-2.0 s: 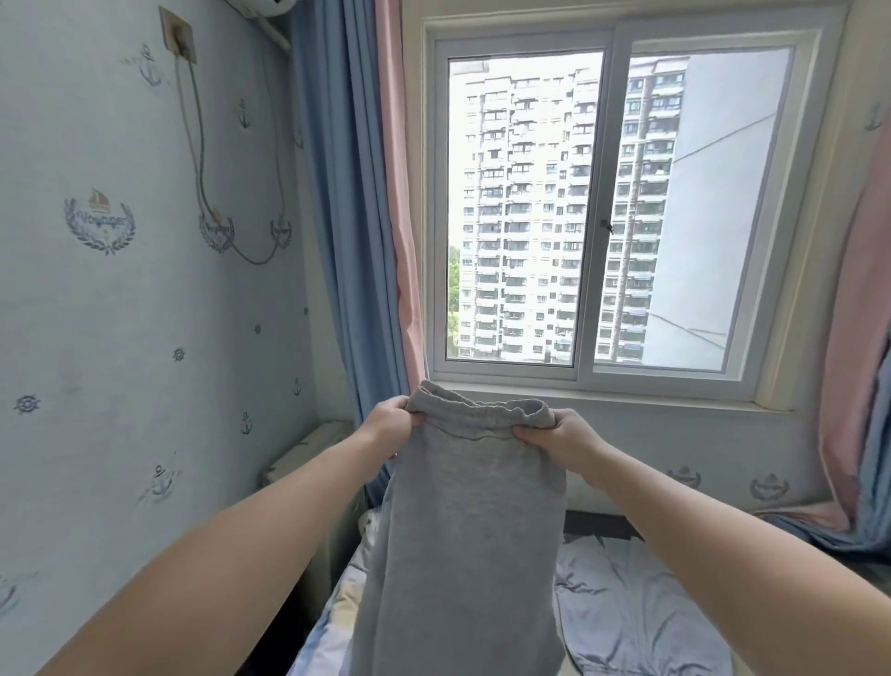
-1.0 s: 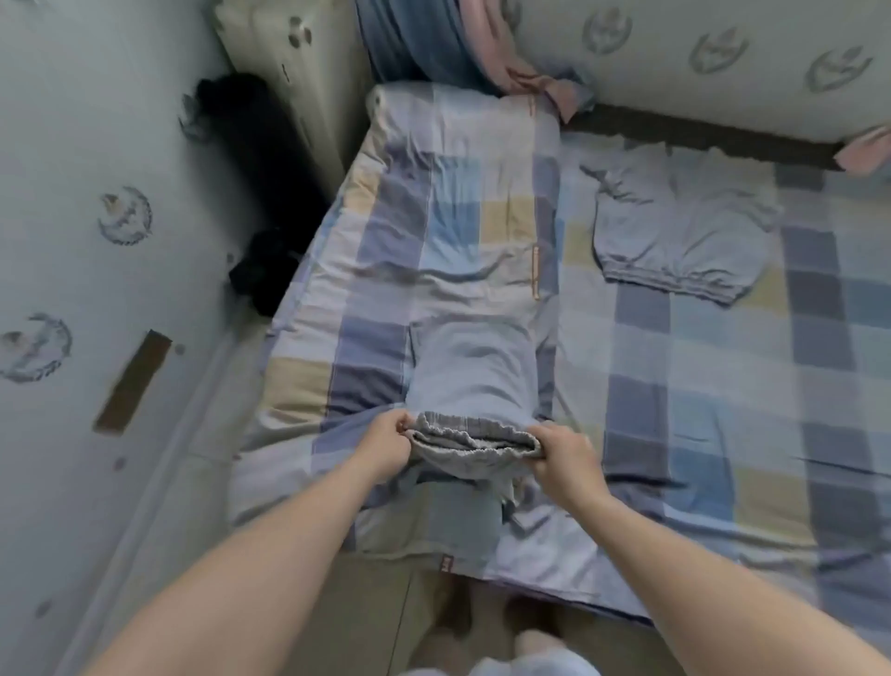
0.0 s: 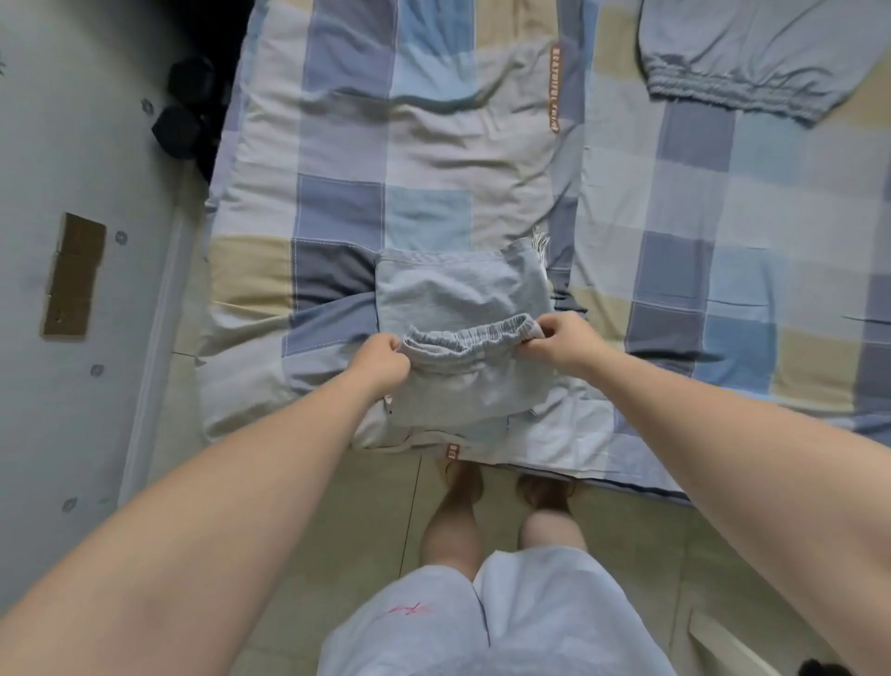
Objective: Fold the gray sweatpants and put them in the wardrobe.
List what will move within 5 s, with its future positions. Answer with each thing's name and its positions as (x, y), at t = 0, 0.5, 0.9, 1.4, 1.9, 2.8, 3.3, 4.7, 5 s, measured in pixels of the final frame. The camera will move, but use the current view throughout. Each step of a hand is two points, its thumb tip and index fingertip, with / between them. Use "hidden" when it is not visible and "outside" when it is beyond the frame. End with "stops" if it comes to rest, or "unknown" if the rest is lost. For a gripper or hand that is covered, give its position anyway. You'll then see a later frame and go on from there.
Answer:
gray sweatpants with white drawstring: (466, 342) (455, 297) (455, 298) (456, 343) (488, 485) outside outside outside outside
left hand: (394, 364)/(399, 358) (407, 304)/(367, 293) (419, 295)/(378, 301) (428, 355)/(405, 360) (434, 455)/(406, 455) outside outside outside outside
right hand: (516, 350)/(529, 350) (509, 270)/(547, 265) (496, 289)/(539, 289) (490, 341)/(502, 342) (543, 464)/(547, 470) outside outside outside outside

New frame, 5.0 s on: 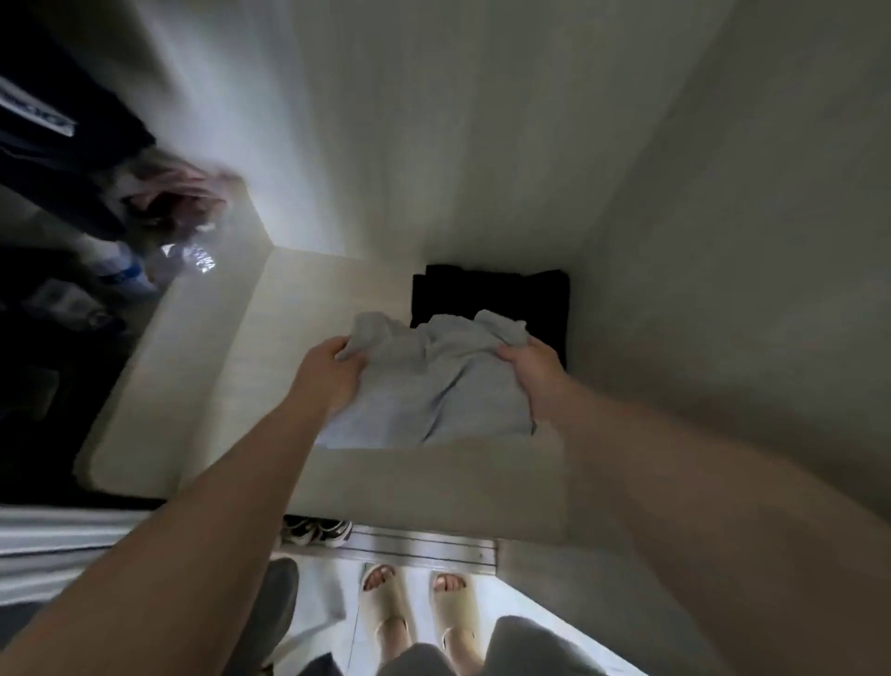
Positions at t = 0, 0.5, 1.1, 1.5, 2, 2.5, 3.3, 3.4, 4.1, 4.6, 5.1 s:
gray sweatpants with white drawstring: (429, 383) (482, 316) (487, 314) (478, 342) (485, 341) (485, 341) (485, 341) (485, 341) (485, 341) hidden hidden
left hand: (359, 360)/(364, 366) (429, 319)/(415, 293) (475, 319)/(472, 295) (453, 387)/(446, 357) (440, 422)/(437, 378) (446, 433)/(444, 390) (433, 654)/(405, 581) outside/(403, 627) outside unknown
right hand: (484, 345)/(497, 330) (531, 335)/(566, 303) (493, 329)/(512, 311) (483, 389)/(507, 362) (476, 417)/(495, 383) (493, 421)/(508, 396) (469, 604)/(474, 541) (479, 658)/(478, 585) outside unknown

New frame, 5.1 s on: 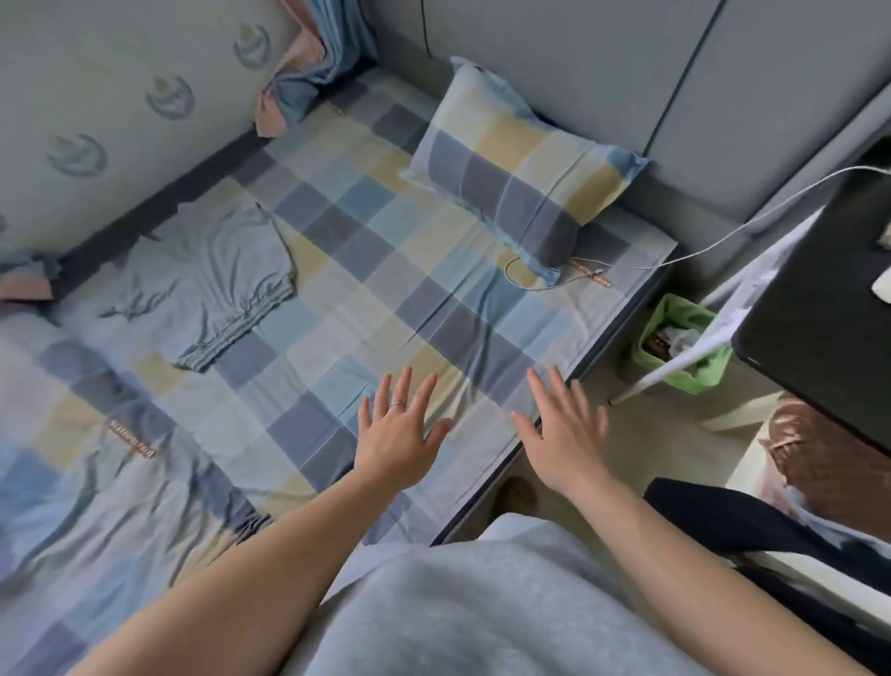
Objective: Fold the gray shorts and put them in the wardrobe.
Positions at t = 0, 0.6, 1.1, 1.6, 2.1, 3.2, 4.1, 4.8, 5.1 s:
light gray shorts: (209, 276) (209, 276) (209, 276) (209, 276) (201, 291) (307, 359) (270, 342) (326, 379) (356, 366)
left hand: (448, 413)/(431, 369) (392, 336)/(367, 308) (260, 332)/(240, 319) (245, 330)/(221, 318) (228, 334)/(219, 318) (374, 431)/(370, 438) (258, 363)/(233, 362) (301, 398)/(290, 401) (379, 410)/(367, 414)
right hand: (516, 407)/(531, 366) (454, 324)/(459, 289) (292, 295)/(288, 270) (271, 311)/(259, 298) (269, 301)/(254, 296) (402, 392)/(405, 394) (283, 321)/(290, 309) (375, 362)/(376, 356) (403, 337)/(407, 334)

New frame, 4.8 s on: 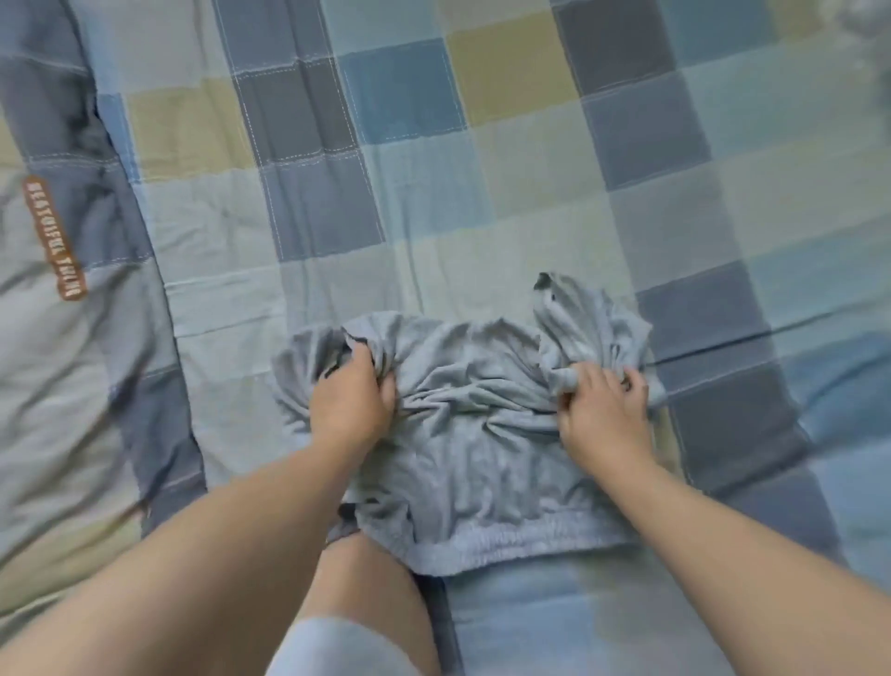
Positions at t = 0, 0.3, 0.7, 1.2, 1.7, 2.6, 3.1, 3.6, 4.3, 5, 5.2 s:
light gray shorts: (480, 432) outside hidden hidden hidden hidden hidden hidden hidden hidden hidden
left hand: (387, 370)/(366, 359) outside/(554, 653) unknown
right hand: (566, 397)/(571, 384) (885, 599)/outside unknown

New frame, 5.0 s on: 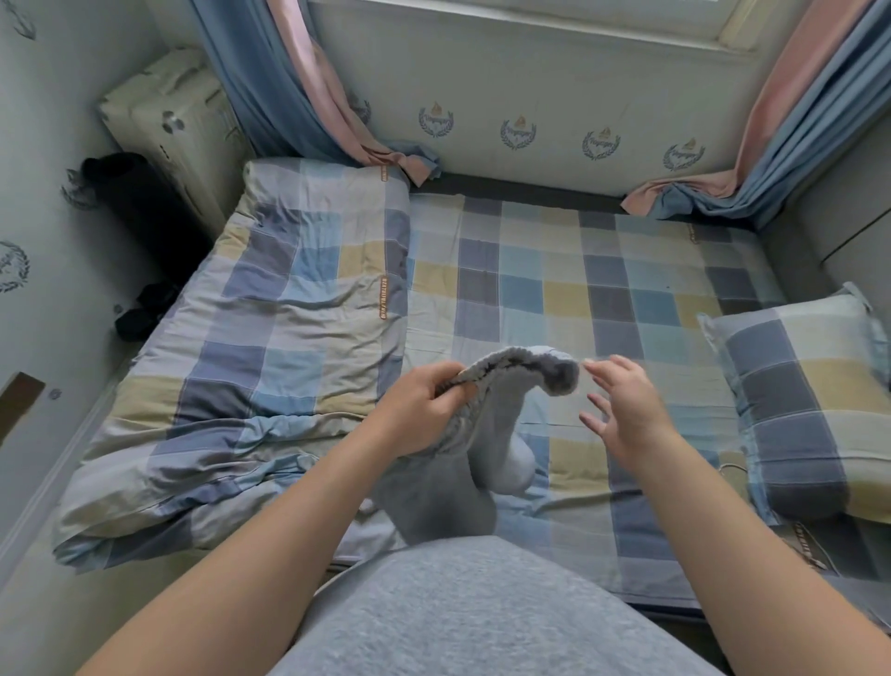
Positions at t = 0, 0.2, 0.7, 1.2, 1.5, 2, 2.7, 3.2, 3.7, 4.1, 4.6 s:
light gray shorts: (459, 446) (439, 460) (466, 452) (503, 440) (501, 430) (474, 425) (494, 400) (495, 418) (501, 402) (519, 441) (579, 438)
left hand: (469, 386)/(461, 403) (478, 400)/(476, 411) (473, 409)/(450, 427) (370, 411)/(389, 407) (332, 394)/(355, 392) (359, 353)/(363, 372) (362, 334)/(371, 347) (469, 350)/(485, 349) (506, 380)/(499, 356) (510, 402)/(525, 378) (531, 380)/(531, 378)
right hand: (583, 364)/(591, 354) (520, 392)/(503, 339) (502, 403)/(526, 403) (592, 397)/(594, 394) (656, 402)/(638, 388) (620, 377)/(624, 367) (630, 353)/(633, 373) (542, 350)/(545, 350) (554, 342)/(549, 332) (565, 401)/(536, 392) (606, 389)/(612, 377)

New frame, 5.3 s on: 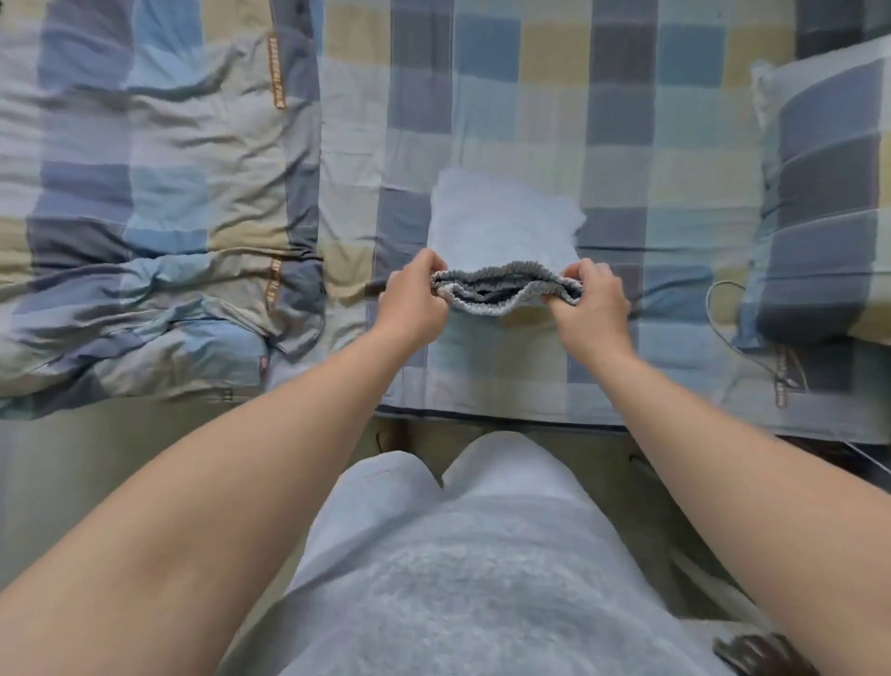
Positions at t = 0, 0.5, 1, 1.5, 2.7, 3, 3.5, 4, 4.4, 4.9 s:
light gray shorts: (504, 244) (469, 377) (472, 364) (475, 349) (459, 469) (498, 509) outside outside outside outside
left hand: (431, 296)/(443, 275) (410, 485)/(416, 479) (435, 377)/(431, 376) (427, 356)/(416, 347) (422, 440)/(404, 442) (458, 461)/(436, 459) outside outside outside outside
right hand: (545, 294)/(558, 285) (484, 497)/(490, 493) (505, 388)/(517, 390) (520, 359)/(532, 350) (513, 483)/(521, 487) (561, 555)/(564, 551) outside unknown

